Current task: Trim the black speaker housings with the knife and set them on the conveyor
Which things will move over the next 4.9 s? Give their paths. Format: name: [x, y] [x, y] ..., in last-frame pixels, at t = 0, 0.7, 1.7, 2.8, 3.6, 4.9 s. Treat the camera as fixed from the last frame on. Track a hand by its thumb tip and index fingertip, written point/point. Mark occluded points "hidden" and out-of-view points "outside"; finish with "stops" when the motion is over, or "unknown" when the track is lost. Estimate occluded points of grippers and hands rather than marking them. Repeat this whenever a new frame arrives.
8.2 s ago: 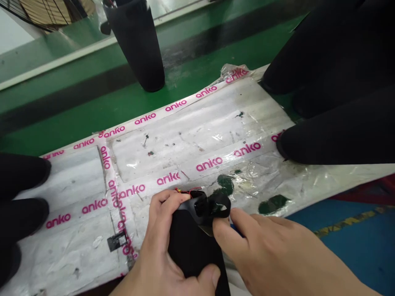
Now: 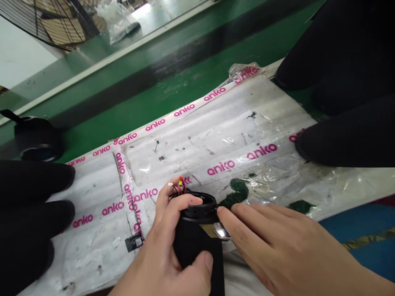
black speaker housing: [197, 248] [198, 243] [172, 243] [173, 235] [173, 247] [174, 239]
blue utility knife: [223, 232] [224, 225] [198, 217] [203, 212] [209, 222] [199, 220]
left hand: [197, 248]/[200, 202] [195, 240]/[200, 197] [177, 227]/[170, 194] [172, 235]/[173, 195] [182, 231]/[176, 198] [180, 231]/[176, 197]
right hand: [254, 231]/[218, 214] [253, 234]/[220, 216] [222, 215]/[198, 207] [226, 218]/[195, 207] [224, 215]/[204, 213] [223, 220]/[199, 210]

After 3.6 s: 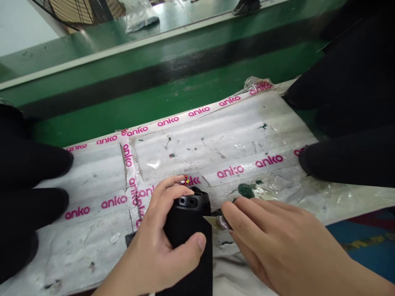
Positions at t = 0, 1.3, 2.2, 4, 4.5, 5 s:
black speaker housing: [189, 245] [189, 238] [190, 251] hidden [208, 260] [197, 252]
blue utility knife: [225, 223] [212, 220] [214, 215] [222, 221] [243, 237] hidden
right hand: [240, 217]/[220, 213] [235, 222]/[212, 210] [227, 212]/[223, 220] [255, 239]/[249, 254] [297, 268]/[255, 250] unknown

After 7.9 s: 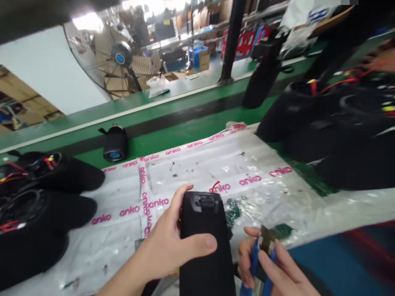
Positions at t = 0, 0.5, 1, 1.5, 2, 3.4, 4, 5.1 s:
black speaker housing: [206, 251] [187, 257] [182, 248] [170, 247] [191, 245] [155, 244] [197, 247] [200, 245]
blue utility knife: hidden hidden [218, 262] [221, 248] [225, 250] [202, 244] [226, 230] [226, 235]
left hand: [216, 242]/[192, 186] [187, 242]/[174, 196] [167, 226]/[163, 186] [188, 245]/[173, 194] [187, 242]/[174, 198] [157, 237]/[146, 203] [198, 262]/[192, 206] [197, 262]/[192, 204]

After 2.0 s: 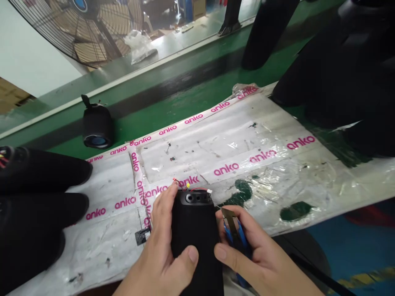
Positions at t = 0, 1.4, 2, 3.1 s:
black speaker housing: [196, 245] [153, 242] [203, 241] [207, 238]
blue utility knife: [238, 245] [210, 239] [238, 221] [237, 226]
left hand: [191, 240]/[171, 189] [156, 233]/[138, 197] [205, 252]/[194, 196] [204, 254]/[194, 193]
right hand: [213, 234]/[211, 214] [194, 216]/[192, 223] [267, 222]/[230, 206] [262, 223]/[230, 210]

